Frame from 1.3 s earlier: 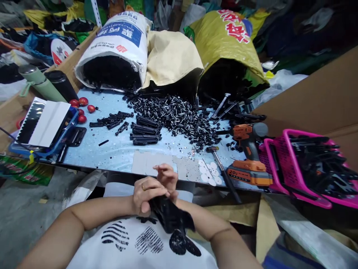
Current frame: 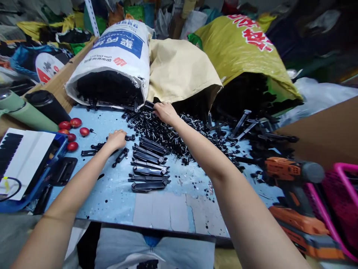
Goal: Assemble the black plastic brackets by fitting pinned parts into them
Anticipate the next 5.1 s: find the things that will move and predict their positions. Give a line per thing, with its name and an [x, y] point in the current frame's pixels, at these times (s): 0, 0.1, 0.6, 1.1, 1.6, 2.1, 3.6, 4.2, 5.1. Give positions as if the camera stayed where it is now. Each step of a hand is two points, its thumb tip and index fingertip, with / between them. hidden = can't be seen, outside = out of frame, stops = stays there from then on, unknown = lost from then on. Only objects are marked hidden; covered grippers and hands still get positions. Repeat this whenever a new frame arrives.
black plastic bracket channel: [153, 103] [153, 106] [180, 169] [190, 211] [179, 226] [181, 244] [191, 246] [191, 247] [165, 214]
black plastic pinned link: [128, 137] [129, 137] [122, 141] [112, 142] [167, 214] [173, 249] [184, 247] [185, 249] [154, 230]
left hand: [124, 140]/[127, 135] [126, 141]/[126, 135] [125, 142]/[122, 137] [116, 140]/[113, 135] [164, 215]/[167, 198] [173, 240]/[176, 221] [176, 241]/[181, 220] [173, 240]/[179, 219] [154, 219]/[143, 199]
right hand: [154, 112]/[155, 110] [155, 114]/[157, 113] [174, 169]/[171, 153] [177, 204]/[177, 185] [178, 205]/[168, 186] [177, 234]/[172, 206] [186, 248]/[184, 213] [184, 250]/[184, 211] [222, 130]/[216, 124]

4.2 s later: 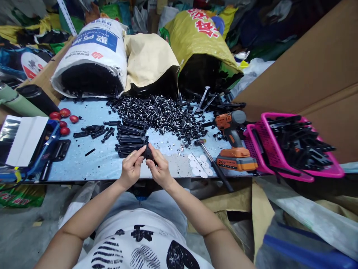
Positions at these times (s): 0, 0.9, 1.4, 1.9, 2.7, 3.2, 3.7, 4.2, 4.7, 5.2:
black plastic bracket channel: [148, 152] [145, 162] [146, 163] [144, 164] [150, 162] [150, 162] [150, 163] [152, 164] [156, 164] [147, 220]
black plastic pinned link: [145, 153] [138, 173] hidden hidden [141, 171] [141, 171] [141, 173] hidden hidden hidden
black plastic bracket channel: hidden [183, 98] [172, 113] [161, 170] [171, 168] [171, 168] [171, 168] [171, 168] [168, 168] [162, 230]
left hand: [141, 157]/[145, 147] [136, 164]/[130, 160] [145, 167]/[145, 157] [158, 174]/[155, 161] [160, 132]/[159, 130] [148, 141]/[148, 139] [138, 160]/[140, 158] [147, 169]/[149, 162] [155, 164]/[150, 161] [138, 205]/[140, 205]
right hand: [148, 160]/[148, 141] [188, 103]/[184, 100] [175, 118]/[176, 113] [162, 173]/[166, 170] [185, 148]/[182, 147] [174, 132]/[173, 131] [168, 140]/[166, 139] [161, 162]/[162, 163] [166, 170]/[176, 167] [167, 220]/[168, 209]

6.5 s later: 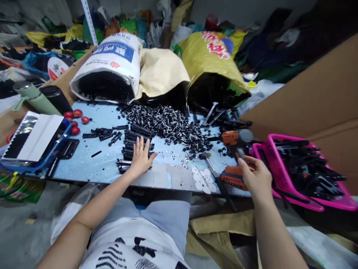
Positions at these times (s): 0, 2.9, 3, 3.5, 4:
orange and grey cordless drill: [237, 155] hidden [141, 122] [138, 131] [134, 137]
left hand: [157, 153]/[149, 139] [152, 156]/[144, 144] [151, 161]/[145, 148] stops

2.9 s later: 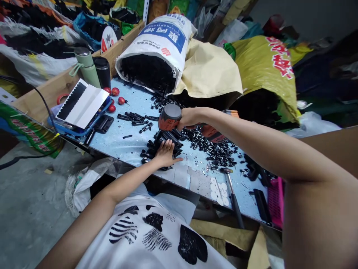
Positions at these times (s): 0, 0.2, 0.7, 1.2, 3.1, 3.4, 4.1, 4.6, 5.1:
orange and grey cordless drill: hidden [192, 124] [190, 133] [183, 137] [221, 126] [218, 125] [219, 125] [221, 132] [216, 134]
left hand: [183, 157]/[175, 142] [181, 161]/[175, 146] [181, 161]/[176, 146] [181, 162]/[176, 147] [175, 139]/[176, 130] unknown

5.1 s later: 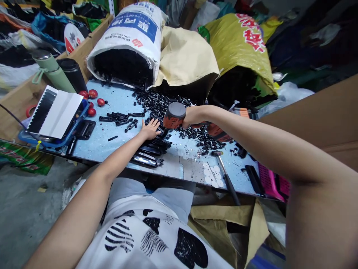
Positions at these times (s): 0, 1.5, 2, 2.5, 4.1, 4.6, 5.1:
orange and grey cordless drill: [197, 120] [197, 146] [255, 161] [255, 156] [259, 167] stops
bunch of black plastic brackets: [152, 146] [152, 146] [152, 146] [152, 146] [153, 151] [158, 158] [97, 198]
left hand: [160, 132]/[161, 123] [157, 166]/[157, 150] [161, 163]/[160, 158] [163, 162]/[161, 161] [148, 155]/[145, 155] [157, 160]/[145, 156] [87, 195]/[94, 193]
right hand: [180, 130]/[182, 126] [179, 164]/[180, 161] [240, 153]/[245, 156] [252, 152]/[262, 153] [151, 143]/[153, 132] [152, 152]/[153, 146] [82, 194]/[90, 180]

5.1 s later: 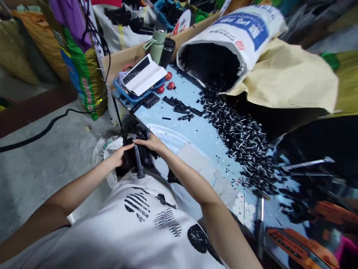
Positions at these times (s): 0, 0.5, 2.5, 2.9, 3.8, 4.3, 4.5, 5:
bunch of black plastic brackets: [137, 152] [119, 159] hidden hidden hidden hidden hidden hidden
black plastic pinned link: hidden hidden [197, 152] [195, 152] [196, 150] [199, 145] [208, 151] [213, 153]
black plastic bracket channel: hidden hidden hidden [262, 113] [220, 150] [210, 159] [212, 162] [219, 157]
left hand: [135, 144]/[137, 147] [107, 142]/[106, 147] [195, 153]/[200, 149] [193, 154]/[198, 150] [194, 151]/[197, 149] [202, 146]/[200, 143] [209, 152]/[210, 149] [212, 154]/[218, 149]
right hand: [136, 140]/[140, 136] [129, 156]/[132, 152] [278, 108]/[290, 107] [266, 111]/[277, 114] [220, 155]/[221, 148] [207, 155]/[217, 150] [218, 152]/[215, 144] [216, 156]/[216, 145]

